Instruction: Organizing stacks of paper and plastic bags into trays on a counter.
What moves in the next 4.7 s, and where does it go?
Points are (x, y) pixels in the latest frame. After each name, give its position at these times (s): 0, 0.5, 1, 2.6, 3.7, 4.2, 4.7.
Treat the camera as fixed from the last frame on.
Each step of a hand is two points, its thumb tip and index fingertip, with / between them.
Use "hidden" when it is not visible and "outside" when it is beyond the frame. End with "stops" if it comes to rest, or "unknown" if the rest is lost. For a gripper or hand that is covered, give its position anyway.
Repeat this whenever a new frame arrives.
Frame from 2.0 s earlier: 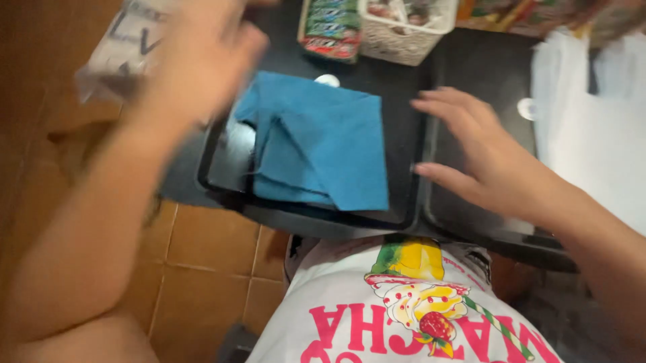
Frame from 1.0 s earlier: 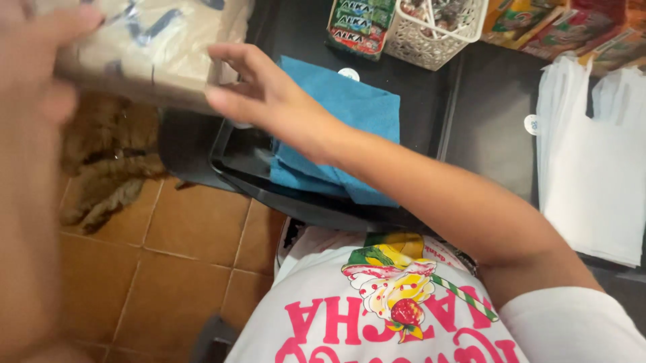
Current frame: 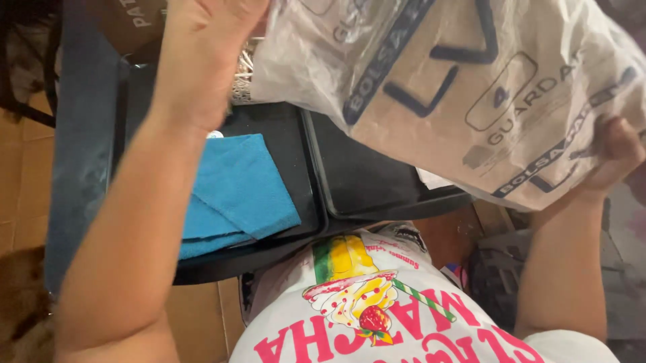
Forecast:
clear printed plastic wrapper: (454, 91) (418, 107) (393, 111) hidden hidden (250, 39) (147, 73)
stack of brown paper bags: (485, 101) (459, 110) (445, 117) (306, 142) (311, 144) stops
left hand: outside (217, 41)/(239, 19) (263, 51)/(307, 65) (245, 156)/(229, 135) unknown
right hand: (615, 124)/(598, 58) (574, 122)/(566, 76) (557, 124)/(559, 75) unknown

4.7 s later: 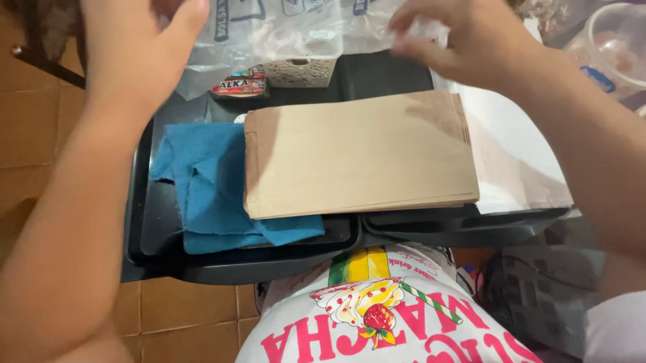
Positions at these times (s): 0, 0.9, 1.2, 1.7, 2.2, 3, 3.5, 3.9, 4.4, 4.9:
stack of brown paper bags: (360, 153) (388, 133) (385, 110) (308, 128) (315, 139) (312, 124) (306, 113) (309, 122) (297, 127) (300, 97)
brown paper bag: hidden hidden hidden hidden hidden (316, 125) (309, 107) (313, 112) (345, 72) (461, 118)
left hand: (205, 17)/(203, 46) (320, 174)/(326, 160) (140, 52)/outside (224, 46)/(266, 44) (249, 68)/(254, 68) (244, 54)/(253, 36) stops
right hand: (394, 69)/(388, 48) (432, 119)/(407, 79) (454, 46)/(434, 3) (346, 110)/(350, 94) (346, 142)/(359, 102) (307, 218)/(323, 191) (323, 202)/(343, 199) (340, 211)/(359, 200) (384, 177)/(375, 179) (479, 190)/(478, 198)

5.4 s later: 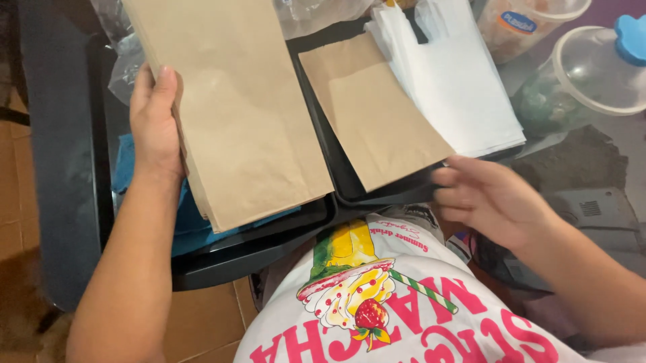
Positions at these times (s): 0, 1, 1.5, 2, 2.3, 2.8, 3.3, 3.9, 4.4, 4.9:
stack of brown paper bags: (237, 101) (229, 105) (242, 120) (255, 135) (254, 146) (244, 119) (237, 115) (254, 132) (247, 136) (247, 132)
brown paper bag: (371, 111) (349, 121) (349, 121) (349, 121) (349, 121) (349, 121) hidden hidden hidden hidden
brown paper bag: hidden hidden hidden (243, 137) (240, 124) (395, 94) (367, 111) (340, 133) stops
brown paper bag: hidden hidden hidden hidden hidden hidden hidden (249, 137) (244, 135) (236, 132)
left hand: (168, 72)/(169, 52) (162, 73)/(156, 55) unknown

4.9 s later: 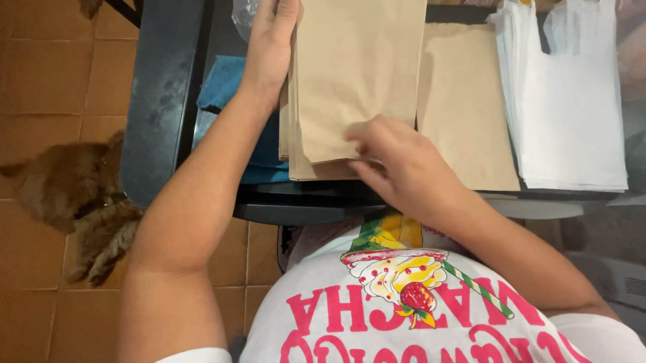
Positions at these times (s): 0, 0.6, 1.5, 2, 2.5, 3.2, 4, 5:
stack of brown paper bags: (353, 81) (356, 79) (354, 88) (347, 89) (348, 86) (346, 65) (352, 66) (359, 96)
brown paper bag: (358, 73) (357, 79) (357, 85) (360, 77) (365, 69) (513, 65) (473, 104) (472, 114)
left hand: outside outside/(297, 9) outside/(304, 4) outside outside (308, 5)/outside (312, 5)/outside (307, 20)/(303, 14)
right hand: (366, 162)/(345, 146) (333, 184)/(324, 142) (326, 175)/(299, 167) (331, 176)/(334, 160) (352, 168)/(363, 158) (550, 145)/(540, 124) (523, 172)/(499, 162) (369, 182)/(376, 160)

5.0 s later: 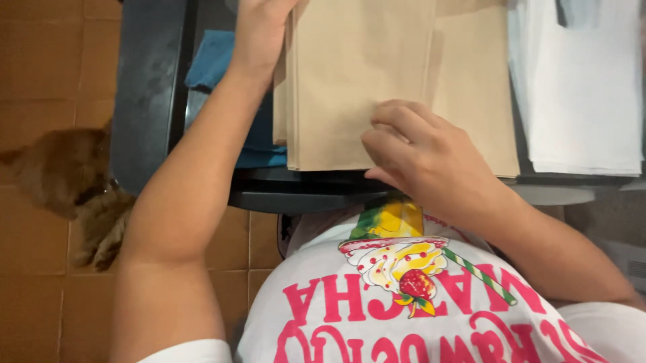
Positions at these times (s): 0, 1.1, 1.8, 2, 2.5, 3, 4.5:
stack of brown paper bags: (355, 76) (352, 55) (346, 28) (346, 32) (340, 32) (340, 37) hidden
brown paper bag: (361, 76) (627, 25) (545, 80) (525, 101) (560, 65) (510, 81) (483, 73)
right hand: (365, 168)/(372, 145) (606, 110)/(631, 113) (553, 129)/(549, 121) (529, 154)/(530, 112) (537, 140)/(581, 103) (481, 163)/(505, 142) (337, 173)/(348, 150)

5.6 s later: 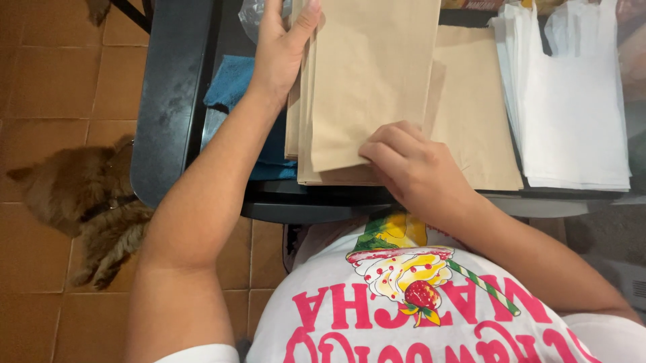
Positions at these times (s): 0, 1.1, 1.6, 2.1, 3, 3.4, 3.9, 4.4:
stack of brown paper bags: (365, 86) (355, 61) (358, 64) (362, 83) (359, 93) (353, 95) (351, 77) (344, 74)
brown paper bag: (373, 79) (502, 100) (488, 100) (478, 96) (478, 96) (478, 96) (478, 96) hidden
brown paper bag: hidden hidden hidden (358, 84) (372, 73) (413, 68) (486, 102) (463, 107)
right hand: (374, 157)/(365, 151) (506, 167)/(503, 150) (491, 180)/(482, 174) (448, 170)/(451, 168) (349, 158)/(349, 154) (427, 145)/(442, 169) (538, 153)/(553, 166) (488, 172)/(514, 174)

